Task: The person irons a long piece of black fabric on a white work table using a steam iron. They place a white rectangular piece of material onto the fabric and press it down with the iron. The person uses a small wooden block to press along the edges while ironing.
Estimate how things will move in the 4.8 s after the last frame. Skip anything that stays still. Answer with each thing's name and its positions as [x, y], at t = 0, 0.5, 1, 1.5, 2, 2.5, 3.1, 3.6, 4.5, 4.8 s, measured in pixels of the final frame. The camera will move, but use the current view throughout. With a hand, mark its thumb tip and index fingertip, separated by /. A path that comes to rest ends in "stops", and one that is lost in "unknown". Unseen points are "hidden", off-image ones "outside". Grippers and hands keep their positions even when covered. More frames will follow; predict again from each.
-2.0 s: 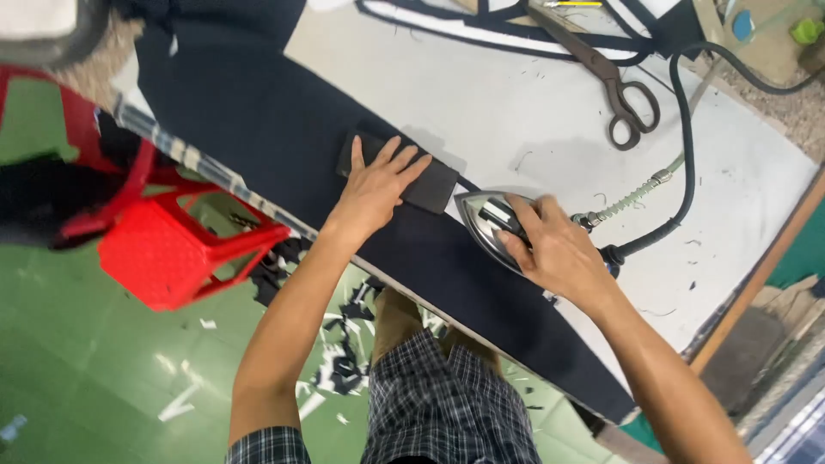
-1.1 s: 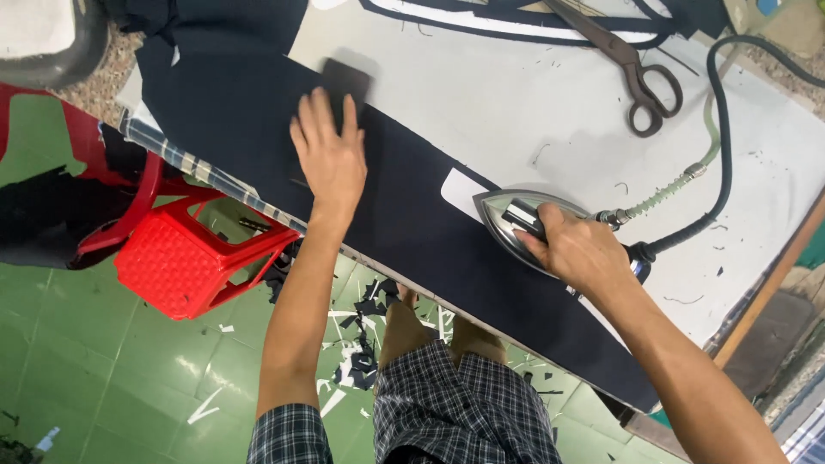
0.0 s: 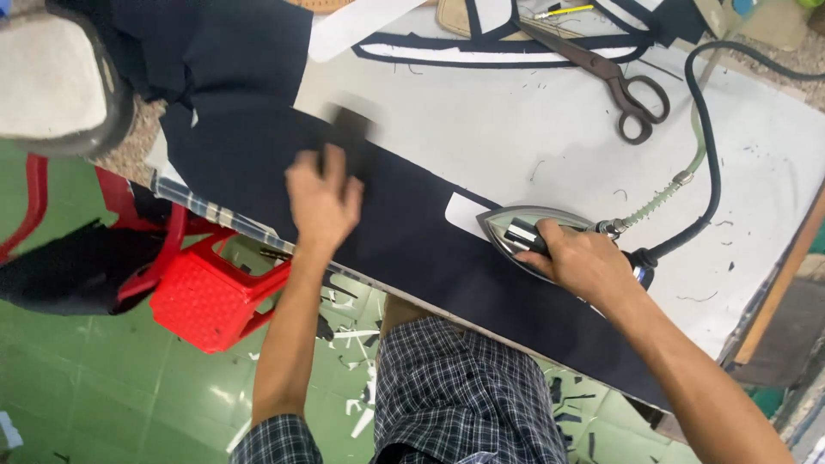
steam iron: [552, 247] [590, 274] [705, 250] [710, 229] stops
dark wooden block: [343, 152] [448, 214] [570, 260] [569, 261] [565, 258] [566, 256] [499, 227] stops
left hand: [356, 178]/[340, 145] [444, 243]/[467, 213] [558, 278]/[591, 259] [526, 263]/[532, 224] [473, 248]/[466, 203] [469, 245]/[465, 203] [447, 238]/[438, 194] [386, 212]/[360, 179] [502, 259]/[512, 217] [504, 257]/[515, 218]
right hand: [524, 260]/[546, 235] [566, 289]/[590, 264] [720, 214]/[759, 221] [697, 276]/[758, 236] [523, 265]/[527, 234] [526, 264]/[528, 234] [459, 239]/[457, 209] [459, 243]/[464, 212] [697, 274]/[764, 259] [709, 279]/[770, 260]

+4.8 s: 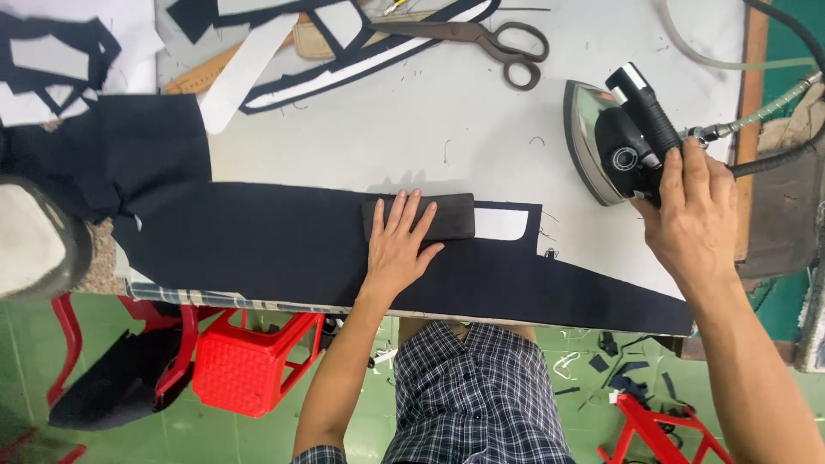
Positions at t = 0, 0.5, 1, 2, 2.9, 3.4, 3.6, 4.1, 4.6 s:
steam iron: [625, 144] [608, 176] [527, 239] [531, 233] [536, 228] [521, 226] [523, 221] [580, 200] [650, 150]
dark wooden block: [419, 217] [419, 215] [425, 216] [430, 220] [429, 218] [402, 215] [399, 215] [476, 229] [397, 142]
left hand: [443, 242]/[436, 203] [424, 238]/[440, 207] [435, 244]/[453, 214] [438, 246]/[453, 216] [439, 248]/[454, 218] [409, 244]/[420, 214] [410, 244]/[421, 214] [484, 259]/[506, 235] [413, 166]/[428, 133]
right hand: [635, 192]/[675, 153] [612, 140]/[634, 108] [532, 208]/[551, 223] [542, 197]/[557, 221] [550, 192]/[565, 217] [520, 188]/[546, 210] [531, 184]/[552, 208] [588, 161]/[617, 173] [676, 96]/[706, 101]

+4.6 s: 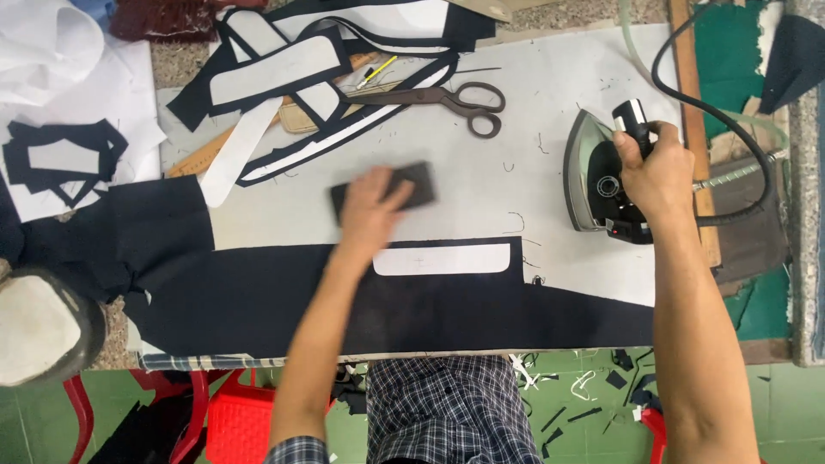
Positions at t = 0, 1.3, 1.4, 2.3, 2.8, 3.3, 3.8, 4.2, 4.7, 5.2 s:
dark wooden block: [383, 193] [357, 170] [402, 205] [454, 263] [483, 252] [471, 220] [429, 196] stops
left hand: [400, 213]/[409, 184] [372, 197]/[375, 159] [420, 234]/[410, 199] [336, 272]/[312, 240] [335, 271]/[311, 239] [336, 271]/[310, 240] [335, 270]/[310, 239] [335, 271]/[310, 241] [334, 272]/[310, 243] [295, 284]/[266, 261]
right hand: [621, 129]/[650, 129] [535, 294]/[564, 270] [555, 301]/[586, 281] [443, 286]/[445, 257] [468, 276]/[478, 244] [456, 242]/[465, 210] [488, 273]/[508, 250] [487, 271]/[506, 251] [489, 273]/[508, 252] [502, 319]/[528, 296]

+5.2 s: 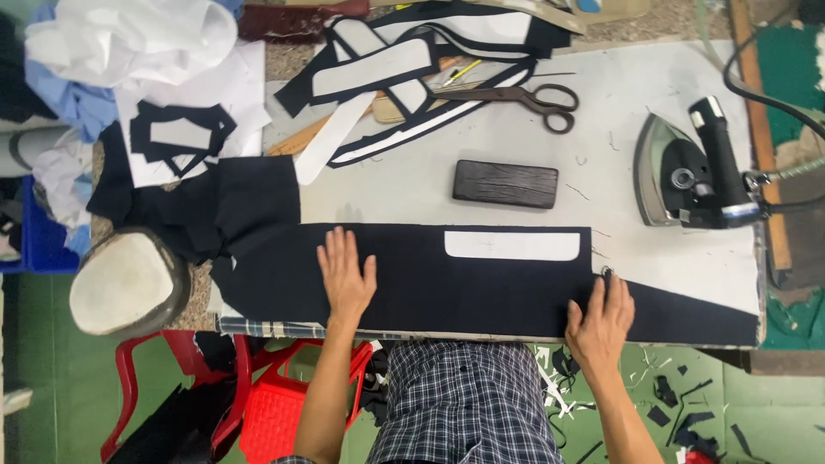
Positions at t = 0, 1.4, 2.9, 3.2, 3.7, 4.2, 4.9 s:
long black fabric piece: [432, 281] [462, 291] stops
white interfacing strip: [333, 138] [333, 138] [333, 138] [332, 135] [390, 180] [432, 267] [468, 287]
left hand: [373, 256]/[350, 231] [333, 263]/[298, 250] [322, 205]/[297, 189] [323, 206]/[295, 190] [319, 206]/[288, 190] [426, 260]/[415, 287] [469, 284]/[464, 295]
right hand: [571, 301]/[599, 279] [561, 298]/[575, 265] [434, 133]/[428, 120] [349, 125]/[339, 115] [394, 172]/[404, 175] [443, 286]/[457, 271] [484, 287]/[480, 295]

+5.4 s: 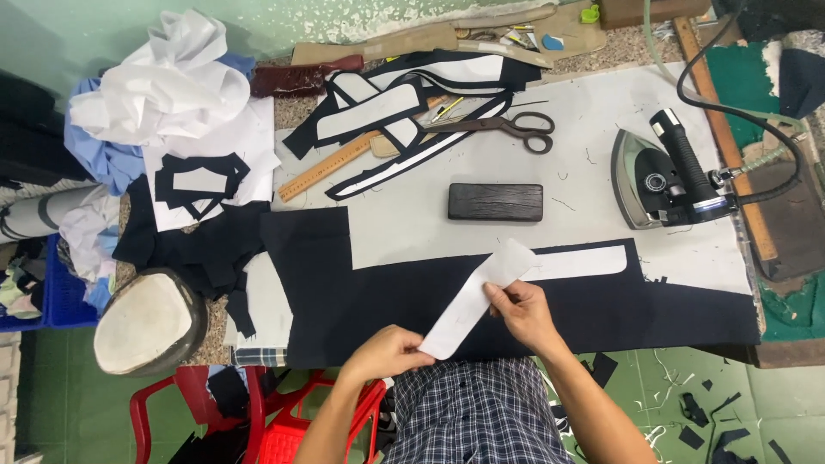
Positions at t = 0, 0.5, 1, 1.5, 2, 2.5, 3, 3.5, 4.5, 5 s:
steam iron: [660, 177] [660, 177] [660, 177] [660, 177] [660, 177] [660, 177] [666, 178] [659, 199] [559, 255] [540, 250]
white interfacing strip: [474, 299] [448, 310] [436, 302] [468, 322] [473, 293] [432, 282] [432, 280] [406, 278] [416, 276] [407, 278]
left hand: [435, 364]/[423, 366] [445, 296]/[441, 311] [430, 298]/[429, 317] [472, 329]/[470, 319] [420, 321]/[415, 325] [385, 289]/[384, 290] [457, 313]/[433, 287] [428, 304]/[406, 281] [440, 304]/[416, 278] [443, 303]/[418, 279]
right hand: [486, 286]/[484, 296] [455, 322]/[459, 322] [565, 258]/[557, 256] [470, 306]/[467, 304] [537, 264]/[537, 263] [566, 267]/[571, 247] [661, 152]/[689, 143] [654, 179]/[683, 170] [555, 264]/[557, 237] [534, 260]/[532, 235]

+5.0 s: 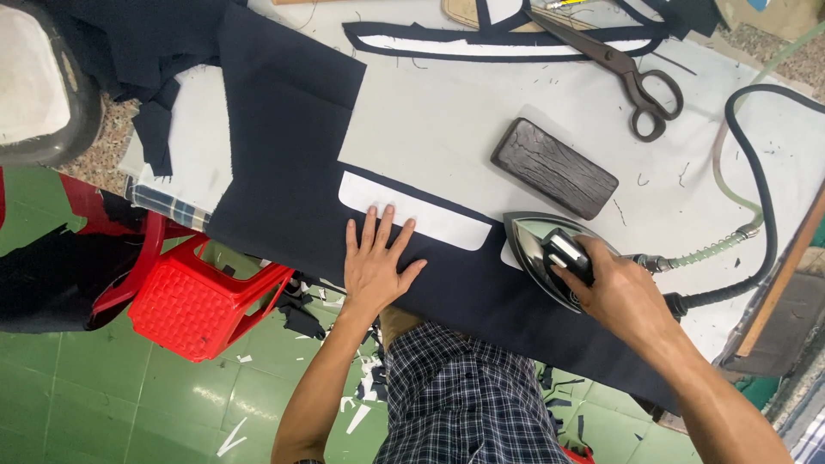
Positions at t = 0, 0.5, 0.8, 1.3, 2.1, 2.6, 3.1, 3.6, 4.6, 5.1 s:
steam iron: [574, 267] [516, 254] [509, 250] [518, 256] [478, 243] [479, 252] [483, 251] [483, 262] stops
left hand: [428, 259]/[414, 217] [427, 259]/[414, 218] [426, 259]/[414, 218] [424, 258]/[414, 219] [385, 235]/[361, 199] [380, 231]/[358, 197] [375, 233]/[356, 200] [371, 235]/[353, 204] stops
right hand: [563, 276]/[576, 245] [503, 269]/[502, 235] [502, 269]/[500, 239] [510, 270]/[507, 241] [473, 252]/[472, 222] [459, 251]/[470, 220] [463, 247]/[474, 224] [472, 247]/[476, 226] stops

